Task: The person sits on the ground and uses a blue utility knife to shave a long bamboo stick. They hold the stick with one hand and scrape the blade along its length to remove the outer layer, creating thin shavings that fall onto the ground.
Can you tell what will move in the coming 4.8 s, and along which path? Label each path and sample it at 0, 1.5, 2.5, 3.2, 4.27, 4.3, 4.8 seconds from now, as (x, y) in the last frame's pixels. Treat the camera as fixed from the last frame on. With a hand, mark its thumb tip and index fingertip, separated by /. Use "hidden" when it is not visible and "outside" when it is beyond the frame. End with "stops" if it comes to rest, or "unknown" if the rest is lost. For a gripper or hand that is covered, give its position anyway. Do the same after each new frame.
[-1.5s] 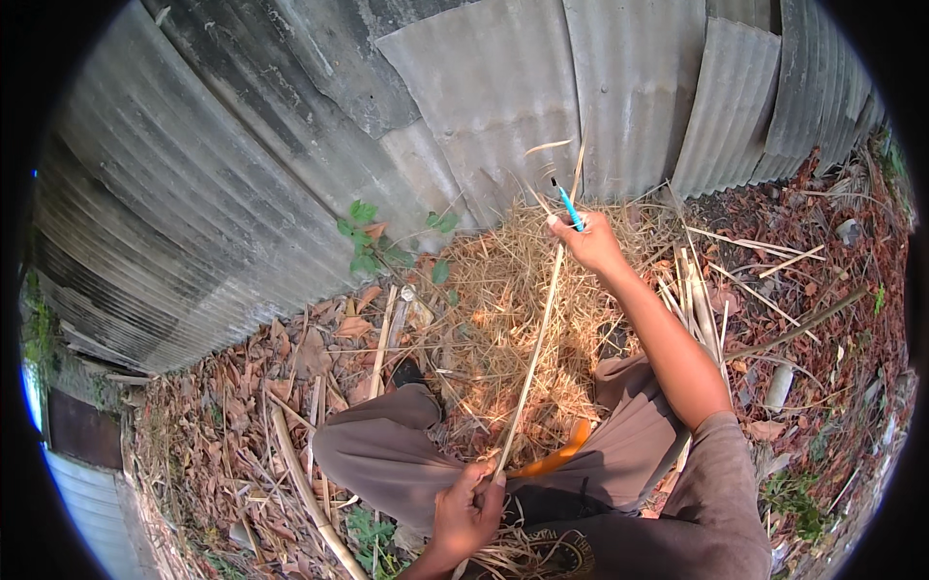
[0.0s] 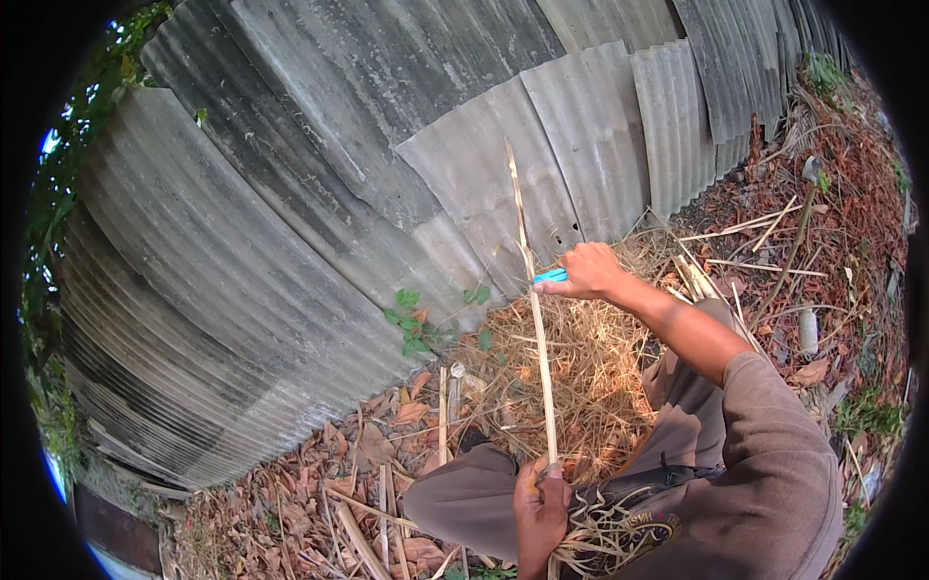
long bamboo stick: (543, 355) (589, 342) (576, 343) (576, 327) (585, 310) (587, 310) (578, 293)
blue utility knife: (553, 275) (593, 260) (593, 295) (589, 274) (599, 269) (599, 267) (604, 262)
left hand: (555, 470)/(549, 460) (593, 495)/(588, 484) (578, 498)/(576, 487) (581, 492)/(584, 480) (595, 470)/(588, 455) (596, 471)/(589, 455) (589, 457)/(587, 443)
right hand: (535, 299)/(579, 282) (570, 276)/(614, 284) (574, 318)/(612, 314) (573, 293)/(607, 284) (582, 279)/(614, 280) (584, 277)/(614, 277) (581, 262)/(620, 281)

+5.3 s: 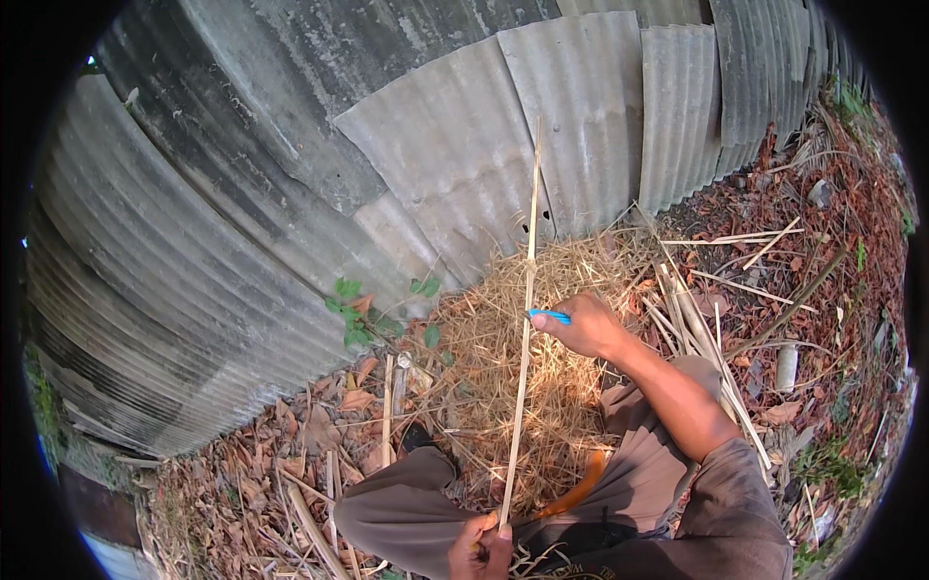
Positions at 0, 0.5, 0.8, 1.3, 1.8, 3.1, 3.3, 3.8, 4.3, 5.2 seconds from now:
long bamboo stick: (525, 336) (528, 348) (526, 344) (535, 352) (507, 356) (477, 403) (477, 409) (487, 406) (499, 410) (454, 398)
blue utility knife: (553, 316) (555, 287) (558, 284) (563, 283) (523, 274) (524, 486) (515, 489) (520, 486) (539, 303) (496, 484)
left hand: (511, 531)/(510, 518) (520, 541)/(515, 528) (512, 540)/(510, 525) (521, 538)/(522, 521) (500, 535)/(502, 520) (460, 522)/(484, 510) (463, 529)/(486, 518) (468, 543)/(489, 535) (476, 555)/(497, 545) (456, 537)/(460, 525)
right hand: (530, 322)/(574, 336) (534, 297)/(577, 307) (536, 291)/(574, 307) (540, 284)/(545, 282) (520, 273)/(524, 266) (502, 511)/(542, 477) (499, 511)/(542, 478) (505, 510)/(549, 473) (518, 317)/(563, 314) (486, 511)/(525, 471)

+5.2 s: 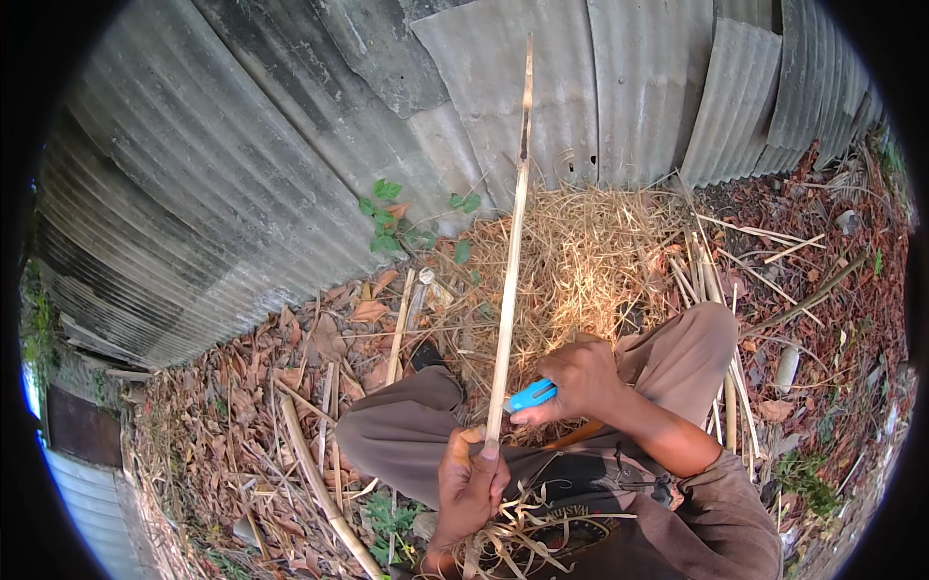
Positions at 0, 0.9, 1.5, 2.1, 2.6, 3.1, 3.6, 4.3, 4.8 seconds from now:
long bamboo stick: (511, 290) (490, 289) (527, 278) (521, 257) (548, 278) (550, 274) (518, 243) (506, 253) (550, 293)
blue utility knife: (533, 394) (520, 383) (647, 195) (528, 408) (559, 356) (562, 312) (520, 389) (520, 367) (579, 266)
left hand: (490, 445)/(493, 432) (473, 456)/(480, 439) (493, 459)/(499, 449) (495, 439)/(497, 432) (516, 462)/(514, 454) (507, 474)/(513, 467) (493, 460)/(495, 436) (494, 440)/(489, 407) (520, 463)/(521, 441)
right hand: (519, 422)/(563, 384) (500, 409)/(553, 367) (624, 179)/(645, 212) (516, 440)/(547, 399) (535, 384)/(585, 358) (543, 333)/(586, 323) (508, 419)/(553, 376) (509, 392)/(550, 354) (557, 274)/(596, 281)

